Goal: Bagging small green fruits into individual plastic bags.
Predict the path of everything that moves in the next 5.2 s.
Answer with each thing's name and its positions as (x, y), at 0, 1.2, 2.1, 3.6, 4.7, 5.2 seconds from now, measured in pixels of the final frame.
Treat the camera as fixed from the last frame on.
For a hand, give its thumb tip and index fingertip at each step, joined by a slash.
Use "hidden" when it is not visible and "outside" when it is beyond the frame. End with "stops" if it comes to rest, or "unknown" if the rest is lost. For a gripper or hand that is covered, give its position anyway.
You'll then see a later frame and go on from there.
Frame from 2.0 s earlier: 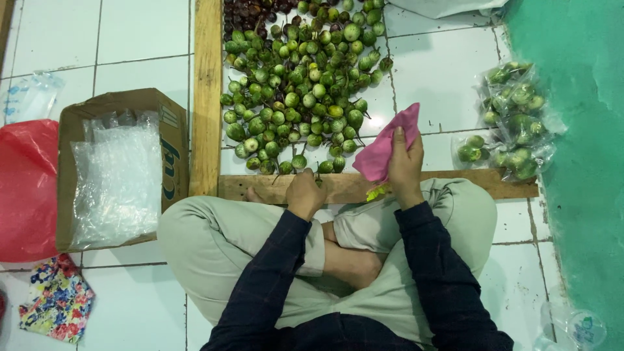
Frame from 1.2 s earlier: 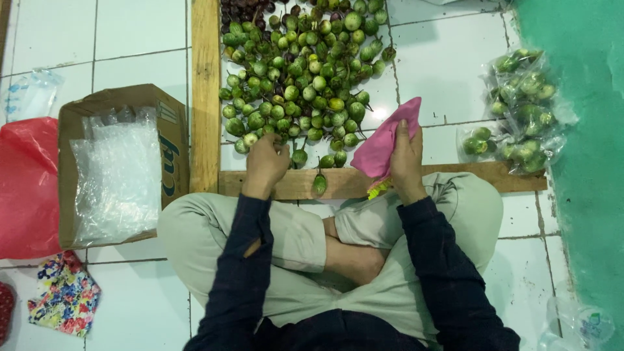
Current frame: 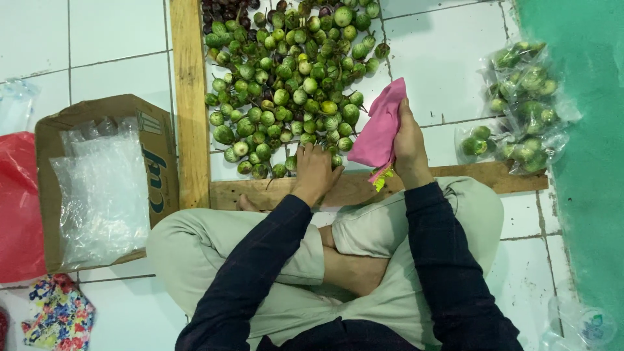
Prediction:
pink cloth: (378, 129) (349, 151) (344, 154) (337, 162) (343, 166) (345, 164)
small green fruit with stem: hidden (335, 145) (325, 148) hidden (304, 187) (299, 185)
left hand: (341, 170)/(326, 160) (334, 151)/(336, 130) (334, 148)/(328, 130) (332, 145)/(334, 144) (292, 163)/(298, 153) (301, 170)/(298, 168)
right hand: (399, 102)/(387, 99) (352, 135)/(345, 146) (337, 139)/(340, 150) (331, 143)/(325, 135) (332, 145)/(337, 151) (338, 144)/(342, 149)

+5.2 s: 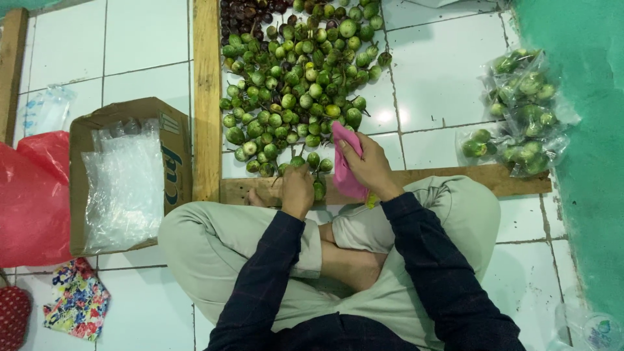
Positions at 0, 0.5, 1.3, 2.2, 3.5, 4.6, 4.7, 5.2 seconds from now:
pink cloth: (346, 162) (348, 159) (364, 146) (352, 152) (338, 151) (339, 159) (337, 160) (336, 154)
left hand: (306, 170)/(304, 168) (304, 187)/(298, 177) (280, 172)/(270, 169) (281, 151)/(261, 144) (326, 157)/(324, 144) (317, 146)/(321, 137) (318, 145)/(321, 138) (332, 156)/(330, 146)
right hand: (340, 142)/(344, 148) (343, 141)/(348, 148) (367, 118)/(365, 135) (356, 125)/(351, 142) (341, 136)/(334, 124) (344, 132)/(338, 148) (341, 136)/(337, 150) (337, 140)/(334, 141)

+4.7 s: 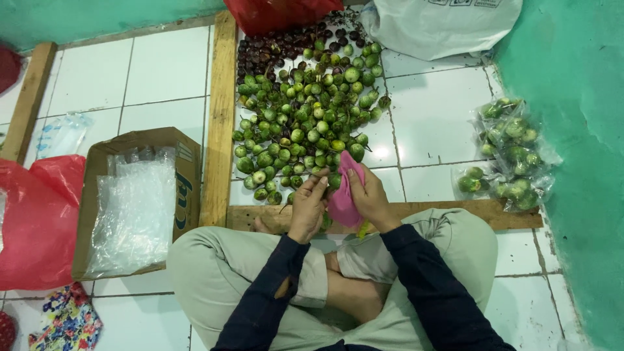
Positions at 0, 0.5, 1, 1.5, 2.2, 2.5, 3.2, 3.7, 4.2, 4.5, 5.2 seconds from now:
pink cloth: (345, 191) (345, 186) (352, 193) (351, 192) (343, 191) (335, 188) (353, 195) (365, 195) (349, 194) (353, 192) (352, 184)
small green fruit with stem: (334, 180) (337, 180) (341, 179) (339, 184) (325, 174) (327, 181) (331, 199) (340, 192) (342, 185) (342, 181) (331, 176)
left hand: (326, 177)/(329, 171) (339, 187)/(337, 178) (333, 184)/(334, 170) (341, 190)/(338, 173) (318, 175)/(322, 167) (324, 175)/(330, 169) (344, 199)/(347, 190) (345, 193)/(347, 181) (343, 192)/(344, 178) (337, 183)/(341, 180) (321, 176)/(327, 179)
right hand: (350, 170)/(345, 182) (346, 172)/(342, 174) (355, 172)/(362, 165) (346, 175)/(351, 171) (343, 179)/(341, 172) (331, 186)/(332, 163) (340, 189)/(344, 186) (361, 166)/(361, 172) (351, 168)/(347, 180) (358, 169)/(360, 166) (347, 174)/(355, 163)

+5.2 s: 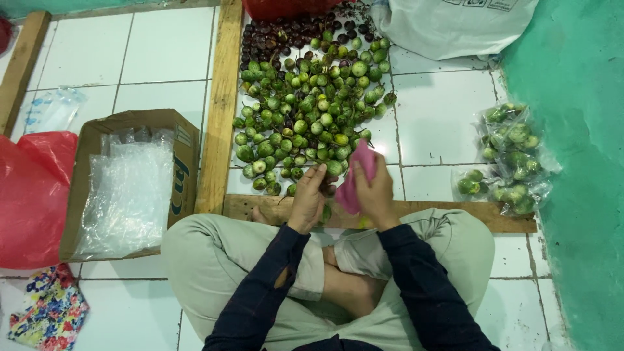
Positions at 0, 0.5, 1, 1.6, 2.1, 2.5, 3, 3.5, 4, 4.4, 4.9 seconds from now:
pink cloth: (356, 177) (342, 173) (364, 171) (350, 180) (353, 180) (361, 181) (348, 179) (354, 174) (365, 168) (362, 168) (371, 163)
small green fruit with stem: (334, 168) (337, 169) (340, 171) (342, 175) (344, 178) (345, 180) (345, 178) (344, 175) (344, 173) (334, 184) hidden
left hand: (324, 168)/(329, 171) (333, 167)/(335, 164) (335, 170)/(344, 156) (346, 180)/(345, 169) (350, 185)/(350, 169) (341, 184)/(342, 172) (338, 181)/(340, 165) (350, 189)/(348, 181) (346, 186)/(346, 178) (333, 182)/(326, 176) (346, 218)/(337, 198)
right hand: (352, 167)/(359, 156) (343, 174)/(342, 170) (364, 162)/(359, 168) (353, 172)/(349, 175) (348, 173)/(349, 186) (362, 167)/(361, 184) (338, 176)/(342, 168) (345, 179)/(355, 155) (356, 170)/(358, 160) (357, 174)/(363, 158) (366, 165)/(372, 154)

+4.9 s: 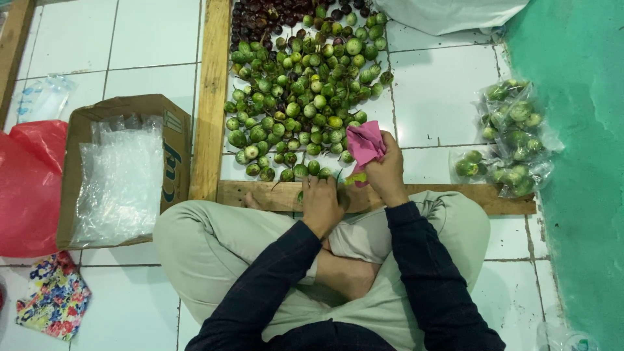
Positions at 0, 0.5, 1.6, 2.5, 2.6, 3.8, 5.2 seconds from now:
pink cloth: (365, 145) (335, 124) (319, 129) stops
small clear plastic bag: hidden hidden hidden hidden hidden (226, 130) (284, 135)
left hand: (340, 202)/(331, 182) (337, 200)/(328, 193) (318, 194)/(308, 189) (128, 174)/(120, 170) (115, 170)/(87, 165) (223, 132)/(222, 122) (281, 148)/(283, 146)
right hand: (357, 147)/(364, 136) (325, 147)/(354, 114) (319, 177)/(321, 169) (126, 171)/(127, 163) (116, 164)/(115, 151) (241, 119)/(234, 114) (311, 155)/(318, 139)

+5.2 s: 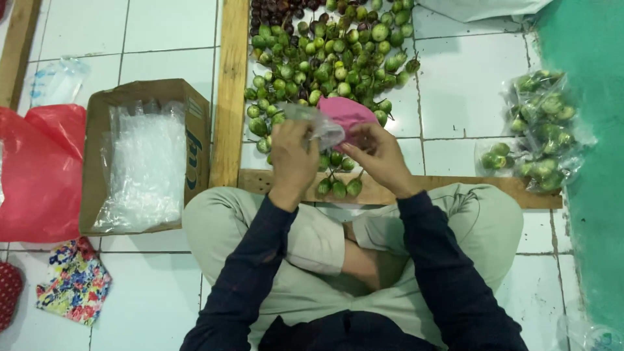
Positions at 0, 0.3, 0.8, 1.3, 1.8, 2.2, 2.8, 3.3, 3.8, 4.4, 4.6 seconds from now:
small green fruit with stem: (338, 188) (338, 188) (338, 188) (338, 188) (338, 188) (338, 188) (340, 191) (347, 154) (339, 151) (334, 153) (331, 160)
small green fruit with stem: (354, 187) (351, 187) (345, 152) (356, 160) (345, 158) (334, 155) (333, 158) (332, 161) (332, 164) stops
small clear plastic bag: (314, 125) (321, 144) (330, 145) (348, 159) (356, 155) (336, 153) (334, 154) (334, 155) (337, 157) (335, 156) (332, 156)
left hand: (310, 138)/(313, 136) (306, 147)/(309, 142) (322, 154)/(317, 149) (343, 158)/(343, 161) (344, 156)/(346, 158) (315, 145)/(320, 147) (316, 146)/(321, 140) (321, 145)/(325, 147) (328, 147)/(330, 154) (321, 141)/(323, 150) (313, 140)/(316, 146)
right hand: (341, 147)/(348, 130) (360, 196)/(350, 180) (350, 161)/(338, 154) (353, 160)/(362, 171) (360, 159)/(365, 162) (350, 154)/(348, 156) (332, 197)/(342, 182) (343, 166)/(345, 144) (338, 160)/(340, 144) (345, 155)/(348, 147) (343, 151)/(347, 143)

